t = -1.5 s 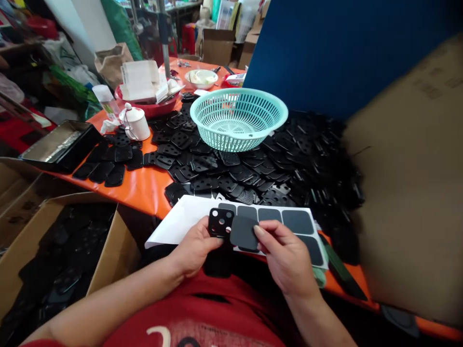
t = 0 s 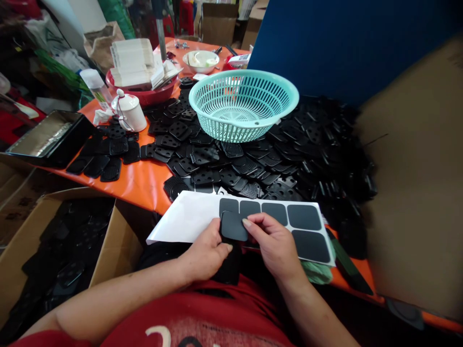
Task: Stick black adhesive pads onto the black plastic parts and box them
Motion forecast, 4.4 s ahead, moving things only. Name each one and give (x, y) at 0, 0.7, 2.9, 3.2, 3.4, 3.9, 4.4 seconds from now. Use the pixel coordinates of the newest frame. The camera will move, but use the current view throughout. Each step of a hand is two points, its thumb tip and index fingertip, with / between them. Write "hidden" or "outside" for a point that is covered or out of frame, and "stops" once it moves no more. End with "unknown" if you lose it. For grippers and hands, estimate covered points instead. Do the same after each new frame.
white backing sheet of pads: (239, 224) (239, 224) (239, 224) (239, 224) (246, 231) (247, 240) (241, 245)
black adhesive pad: (229, 206) (229, 206) (229, 206) (229, 206) (229, 206) (235, 225) (236, 238)
left hand: (237, 249)/(238, 228) (237, 249)/(235, 229) (109, 205)/(92, 202) (205, 213)/(202, 200) (214, 208)/(212, 210) (226, 215)/(224, 220) (235, 226)/(226, 230)
right hand: (243, 219)/(245, 225) (243, 220)/(244, 226) (249, 211)/(244, 207) (243, 215)/(237, 211) (247, 217)/(241, 212) (243, 227)/(241, 217) (240, 230)/(233, 222)

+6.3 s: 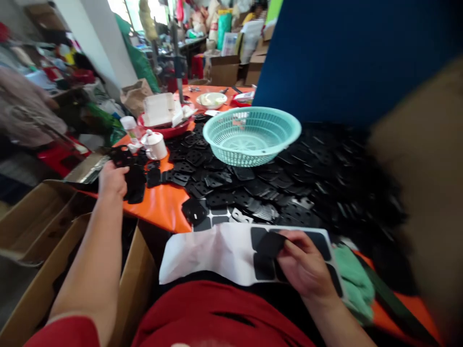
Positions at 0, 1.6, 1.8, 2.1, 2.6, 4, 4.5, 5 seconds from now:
black adhesive pad: (270, 245) (251, 247) (251, 247) (251, 247) (250, 247) (251, 245) (254, 248) (267, 270)
black perforated plastic part: (121, 158) (244, 279) (244, 279) (244, 279) (244, 279) (244, 277) (244, 279) (245, 292)
dark utility knife: (394, 305) (394, 305) (394, 305) (394, 305) (394, 305) (383, 284) (450, 289) (322, 301)
left hand: (134, 167)/(132, 156) (258, 270)/(253, 243) (260, 270)/(253, 244) (260, 269)/(253, 243) (259, 271)/(253, 243) (271, 254)/(255, 247) (277, 264)/(263, 256) (287, 305)/(276, 289)
right hand: (286, 241)/(289, 239) (263, 240)/(266, 243) (262, 240)/(265, 243) (261, 240)/(264, 244) (258, 241)/(262, 243) (372, 282)/(370, 261) (410, 292)/(401, 271) (315, 297)/(305, 297)

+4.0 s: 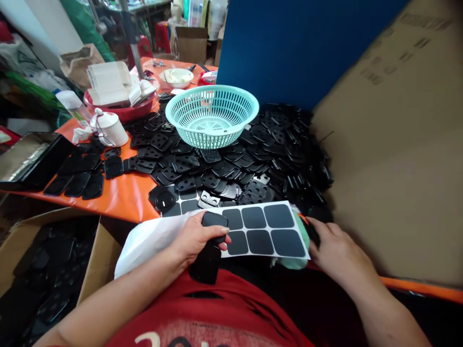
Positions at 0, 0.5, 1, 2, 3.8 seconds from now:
black adhesive pad: (215, 223) (216, 225) (225, 243) (226, 252) hidden
black perforated plastic part: (208, 253) (207, 255) (206, 267) (204, 272) hidden
dark utility knife: (313, 233) (349, 228) (268, 257) (257, 260) (308, 247)
left hand: (231, 227)/(220, 223) (235, 236)/(225, 231) (239, 270)/(232, 257) (237, 278)/(232, 276) (71, 248)/(47, 251)
right hand: (307, 234)/(306, 218) (327, 236)/(323, 221) (264, 256)/(257, 257) (260, 261)/(249, 258) (238, 231)/(229, 227)

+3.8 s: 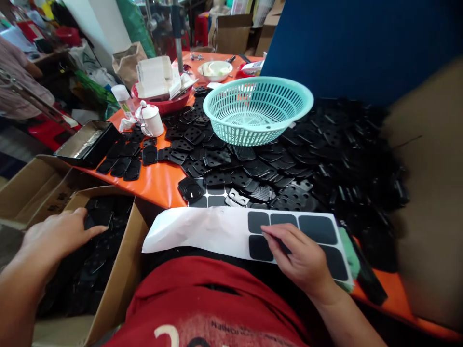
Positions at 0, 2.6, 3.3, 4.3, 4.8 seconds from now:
black adhesive pad: (259, 222) (266, 232) (252, 230) (246, 229) (244, 227)
black perforated plastic part: hidden (141, 149) (238, 247) (240, 251) (240, 251)
left hand: (113, 219)/(96, 217) (152, 146)/(144, 141) (256, 247)/(248, 229) stops
right hand: (269, 235)/(260, 229) (279, 231)/(283, 223) (264, 221)/(264, 222) (257, 220)/(259, 223) (254, 220)/(256, 223)

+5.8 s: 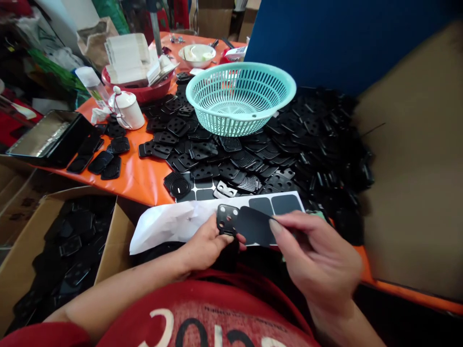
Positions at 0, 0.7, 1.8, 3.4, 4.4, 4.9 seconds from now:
white backing sheet of pads: (219, 221) (219, 221) (219, 221) (219, 221) (235, 235) (226, 241)
black adhesive pad: (255, 226) (236, 222) (233, 221) hidden hidden hidden
black adhesive pad: (244, 235) (244, 235) (244, 235) (244, 235) (250, 251) (245, 248)
left hand: (240, 236)/(235, 222) (244, 241)/(238, 225) (244, 241)/(237, 224) (94, 208)/(75, 211) (236, 231)/(228, 219) (233, 232)/(228, 217)
right hand: (270, 223)/(269, 218) (247, 214)/(249, 215) (243, 213)/(244, 216) (269, 207)/(263, 203) (248, 242)/(245, 227) (249, 240)/(241, 236)

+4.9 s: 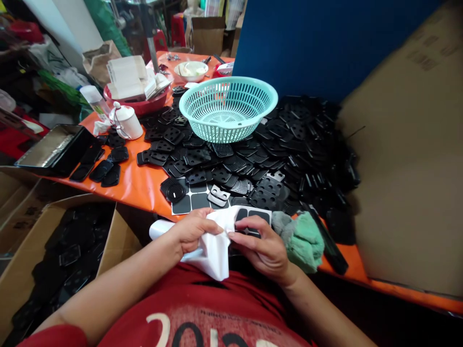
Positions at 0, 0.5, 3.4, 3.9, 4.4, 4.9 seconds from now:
white backing sheet of pads: (217, 241) (213, 225) (196, 230) stops
black adhesive pad: (235, 248) (269, 217) hidden (253, 213) (268, 208) (232, 225)
black perforated plastic part: hidden hidden (81, 241) (103, 220) (135, 191) (217, 247)
black perforated plastic part: hidden hidden hidden (139, 179) (139, 183) (140, 189)
left hand: (223, 232)/(219, 219) (214, 203)/(204, 188) (88, 223)/(86, 223) (135, 189)/(137, 188) (137, 182)/(136, 176) (227, 246)/(227, 219)
right hand: (238, 240)/(229, 235) (276, 211)/(274, 208) unknown

